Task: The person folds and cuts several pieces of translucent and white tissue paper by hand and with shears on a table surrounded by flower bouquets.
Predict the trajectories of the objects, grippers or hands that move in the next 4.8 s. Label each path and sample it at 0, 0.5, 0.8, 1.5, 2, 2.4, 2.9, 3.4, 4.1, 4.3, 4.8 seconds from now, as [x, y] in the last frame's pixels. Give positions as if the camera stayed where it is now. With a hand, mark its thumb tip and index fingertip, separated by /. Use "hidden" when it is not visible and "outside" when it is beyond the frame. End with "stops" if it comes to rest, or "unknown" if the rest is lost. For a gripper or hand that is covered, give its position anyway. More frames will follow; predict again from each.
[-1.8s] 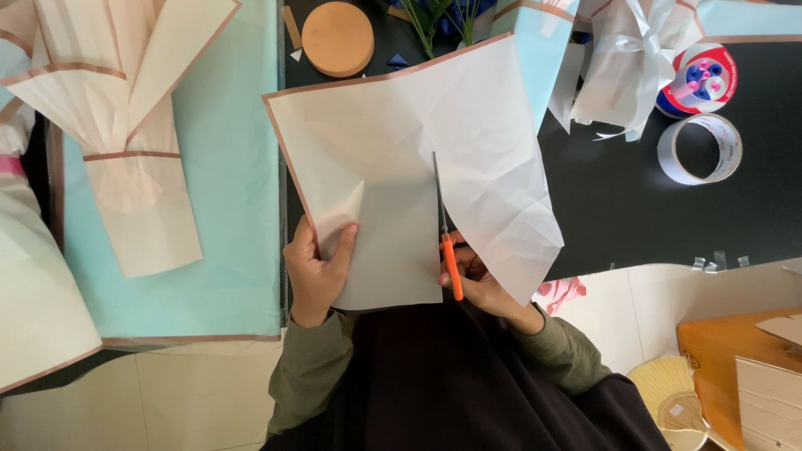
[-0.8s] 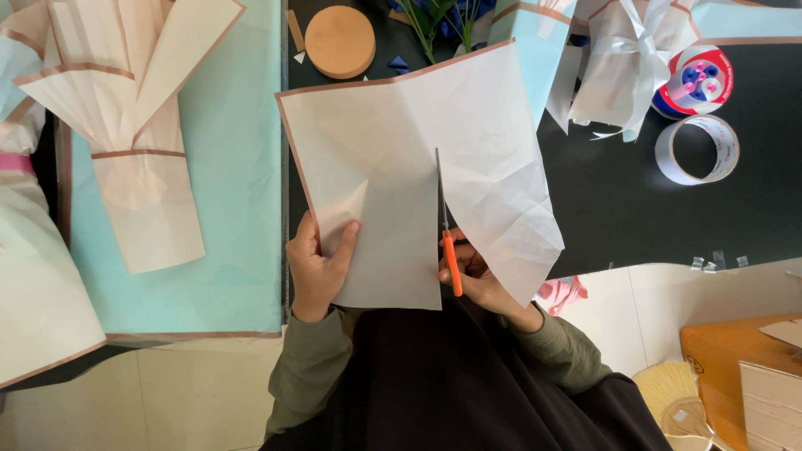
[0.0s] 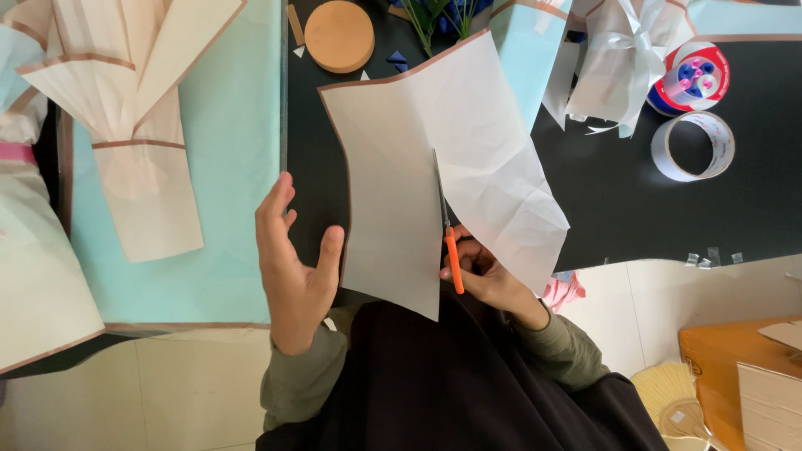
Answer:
orange-handled scissors: [449, 231] [434, 234] [439, 244] [451, 280] [450, 284] [450, 283] [445, 277] [445, 277] stops
white translucent paper with brown trim: [432, 173] [407, 180] [405, 174] [391, 227] [386, 233] [389, 236] [389, 228] stops
left hand: [336, 226]/[285, 178] [365, 93]/[357, 94] [365, 93]/[352, 103] [336, 170]/[326, 134] [343, 191]/[337, 174] [346, 187]/[340, 182] [333, 181]/[325, 180] [336, 186]/[330, 184] [343, 195]/[335, 193] [348, 198]/[341, 194] [350, 199]/[343, 193]
right hand: [435, 272]/[439, 258] [429, 279]/[433, 245] [434, 291]/[436, 255] [463, 336]/[443, 286] [470, 340]/[441, 296] [468, 338]/[440, 292] [463, 328]/[434, 285] [464, 328]/[434, 284] [458, 326]/[427, 280] stops

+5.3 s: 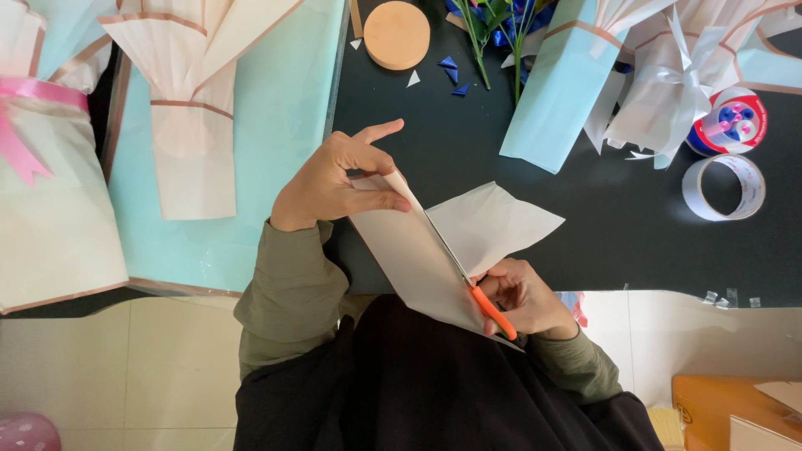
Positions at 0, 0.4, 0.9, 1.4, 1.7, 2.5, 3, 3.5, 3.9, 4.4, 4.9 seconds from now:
orange-handled scissors: [471, 284] [471, 283] [472, 286] [471, 285] [470, 284] [471, 281] [467, 279] [468, 278] [467, 277] [475, 275] [494, 212]
white translucent paper with brown trim: [435, 236] [438, 240] [438, 240] [437, 240] [437, 241] [441, 241] [440, 241] [440, 242] [439, 242] [441, 249] [324, 132]
left hand: [413, 207]/[403, 199] [419, 212]/[413, 203] [420, 215]/[415, 208] [423, 223]/[418, 214] [423, 227]/[419, 216] [431, 233]/[426, 224] [435, 238]/[426, 229] [437, 240]/[428, 231] [440, 243]/[428, 233] [446, 246]/[438, 234] [176, 223]/[172, 226]
right hand: [484, 333]/[460, 285] [485, 336]/[464, 289] [485, 333]/[465, 288] [481, 336]/[462, 293] [479, 336]/[462, 294] [480, 336]/[461, 289] [481, 334]/[463, 290] [478, 331]/[462, 289] [475, 327]/[462, 286] [480, 330]/[469, 292] [502, 240]/[528, 250]

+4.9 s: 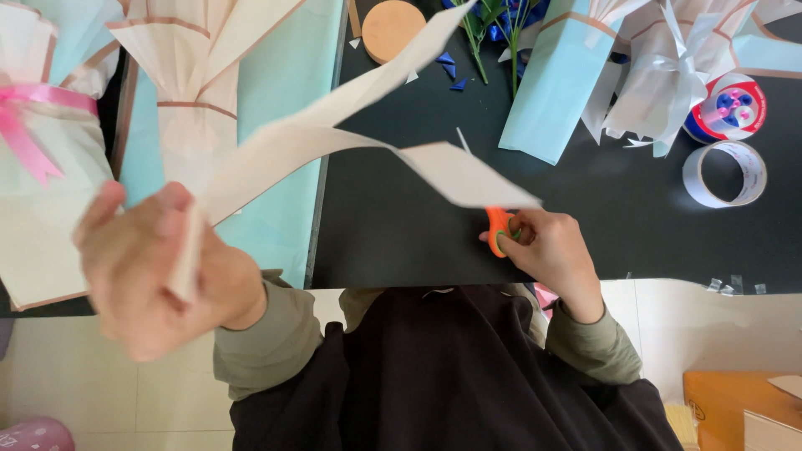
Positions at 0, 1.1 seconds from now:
orange-handled scissors: [494, 210] [500, 172]
white translucent paper with brown trim: [320, 132] [393, 162]
left hand: [176, 223]/[172, 226] [444, 244]/[440, 228]
right hand: [502, 238]/[529, 247] [455, 235]/[440, 207]

